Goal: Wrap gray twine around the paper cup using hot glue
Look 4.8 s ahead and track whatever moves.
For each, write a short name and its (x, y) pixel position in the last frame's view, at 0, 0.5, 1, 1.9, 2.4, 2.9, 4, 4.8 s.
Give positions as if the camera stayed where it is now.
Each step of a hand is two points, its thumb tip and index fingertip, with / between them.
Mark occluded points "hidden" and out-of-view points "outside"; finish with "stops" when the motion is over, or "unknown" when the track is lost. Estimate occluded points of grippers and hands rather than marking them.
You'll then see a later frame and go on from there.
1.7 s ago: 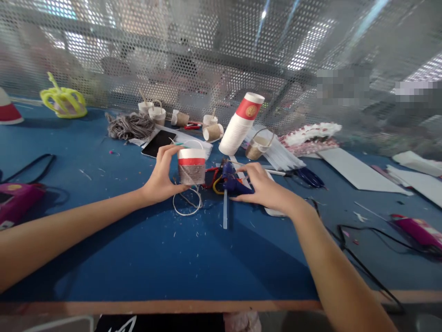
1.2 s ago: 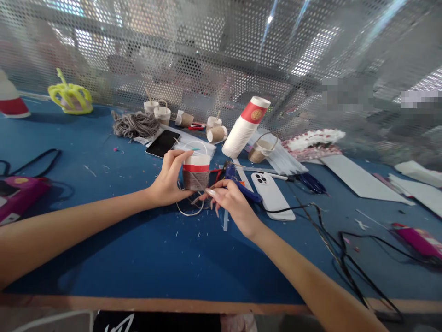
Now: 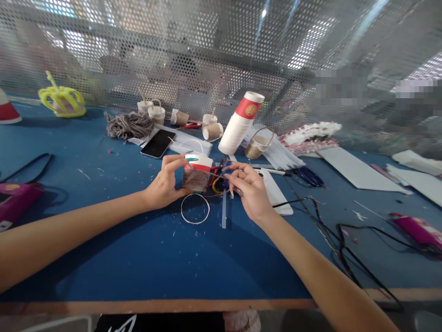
left hand: (195, 187)/(189, 160) (194, 186)/(190, 160) (193, 194)/(190, 163) (191, 193)/(187, 165) (192, 194)/(186, 163) (190, 192)/(189, 169) (189, 194)/(189, 170) (190, 196)/(190, 172)
right hand: (226, 173)/(230, 169) (224, 188)/(231, 169) (206, 197)/(219, 170) (210, 196)/(208, 170) (210, 195)/(214, 171) (211, 196)/(213, 175) (210, 199)/(215, 180) (211, 201)/(227, 178)

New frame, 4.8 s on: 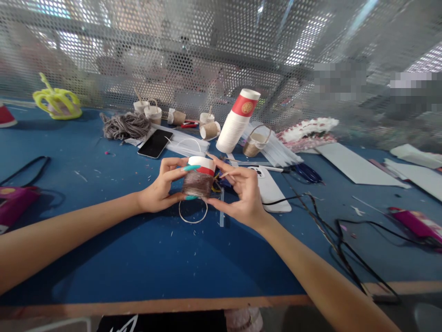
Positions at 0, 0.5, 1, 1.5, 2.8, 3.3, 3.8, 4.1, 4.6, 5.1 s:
left hand: (187, 195)/(185, 171) (193, 205)/(190, 158) (191, 200)/(186, 157) (191, 199)/(183, 156) (190, 195)/(193, 165) (189, 200)/(184, 162) (192, 207)/(197, 170) (190, 208)/(197, 173) (190, 209)/(201, 177) (187, 210)/(194, 171)
right hand: (208, 199)/(223, 177) (206, 203)/(212, 174) (206, 197)/(194, 180) (205, 195)/(218, 172) (204, 195)/(228, 159) (200, 197)/(231, 157) (204, 198)/(227, 154) stops

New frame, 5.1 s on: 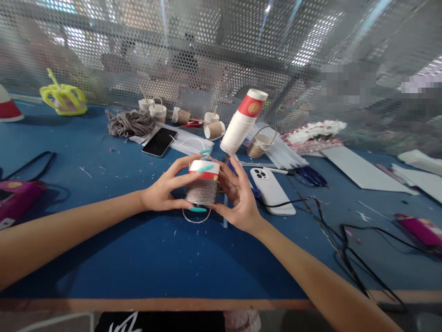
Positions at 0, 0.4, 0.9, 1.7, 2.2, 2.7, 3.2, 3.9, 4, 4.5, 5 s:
red and white paper cup wrapped in gray twine: (203, 183) (205, 181) (205, 180) (204, 183) (204, 182) (191, 158) (189, 155) (189, 156) (190, 158) (195, 170) (195, 170)
blue hot glue gun: (226, 182) (226, 182) (226, 182) (226, 182) (226, 182) (226, 182) (232, 176) (249, 171) (262, 165) (244, 178) (240, 181)
left hand: (191, 210)/(201, 171) (192, 210)/(198, 165) (196, 206)/(189, 151) (195, 201)/(206, 183) (197, 199)/(196, 160) (194, 177)/(177, 138) (191, 174)/(175, 138) (186, 173)/(177, 140) (185, 174)/(181, 142) (183, 179)/(196, 154) (184, 180)/(197, 153)
right hand: (209, 201)/(231, 155) (212, 203)/(231, 155) (210, 195)/(230, 157) (210, 200)/(225, 162) (211, 198)/(225, 164) (211, 206)/(201, 184) (240, 183)/(243, 167) (241, 179)/(243, 181) (247, 169)/(246, 178) (224, 186)/(235, 201) (224, 190)/(235, 204)

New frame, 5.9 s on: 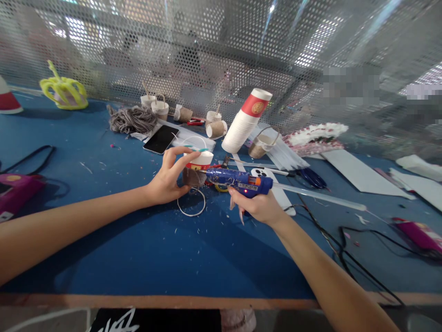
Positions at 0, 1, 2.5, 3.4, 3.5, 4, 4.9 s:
blue hot glue gun: (243, 181) (248, 180) (255, 177) (260, 176) (260, 176) (261, 175) (262, 173)
left hand: (186, 179)/(200, 153) (187, 177)/(198, 150) (190, 179)/(189, 147) (193, 180)/(186, 146) stops
right hand: (227, 191)/(238, 203) (230, 190)/(240, 202) (234, 186)/(245, 199) (236, 185)/(250, 202) (237, 185)/(250, 201) (239, 185)/(251, 198) (241, 185)/(251, 197)

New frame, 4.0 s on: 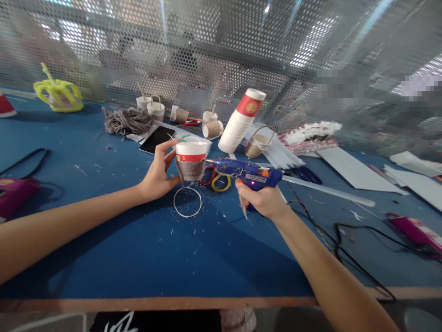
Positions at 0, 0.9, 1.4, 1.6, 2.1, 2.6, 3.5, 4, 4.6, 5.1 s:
red and white paper cup wrapped in gray twine: (191, 161) (191, 161) (190, 161) (191, 161) (190, 160) (192, 160) (188, 158) (186, 163) (193, 170) (196, 173)
blue hot glue gun: (253, 173) (254, 171) (254, 172) (255, 171) (255, 173) (254, 175) (226, 183) stops
left hand: (189, 179)/(179, 145) (190, 180)/(179, 145) (189, 177)/(179, 144) (189, 177)/(178, 143) (188, 177)/(178, 143) (185, 177)/(179, 144) (181, 173)/(180, 141) (191, 180)/(181, 141) (195, 188)/(180, 153) (192, 191)/(184, 163)
right hand: (234, 184)/(245, 197) (236, 184)/(246, 195) (236, 185)/(246, 195) (237, 185)/(246, 195) (235, 185)/(245, 195) (231, 186)/(243, 198) (227, 198)/(234, 174) (194, 194)/(209, 184) (220, 183)/(230, 176) (232, 168)/(242, 166)

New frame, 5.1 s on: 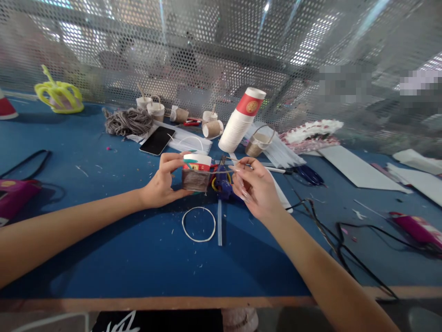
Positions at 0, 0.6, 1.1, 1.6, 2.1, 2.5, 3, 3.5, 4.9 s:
red and white paper cup wrapped in gray twine: (196, 173) (196, 172) (197, 172) (199, 176) (200, 177) (200, 178) (200, 178) (200, 180) (202, 182)
left hand: (192, 191)/(184, 163) (191, 190)/(182, 164) (191, 189)/(183, 162) (190, 195)/(182, 162) (190, 198)/(177, 165) (189, 199)/(180, 171) (189, 199)/(181, 172) (190, 201)/(184, 172) (189, 203)/(192, 192)
right hand: (233, 168)/(243, 165) (234, 168)/(241, 165) (228, 171)/(236, 169) (216, 195)/(234, 158) (209, 201)/(213, 175) (209, 201)/(213, 175) (209, 202)/(215, 177) (209, 203)/(211, 181) (209, 202)/(214, 188)

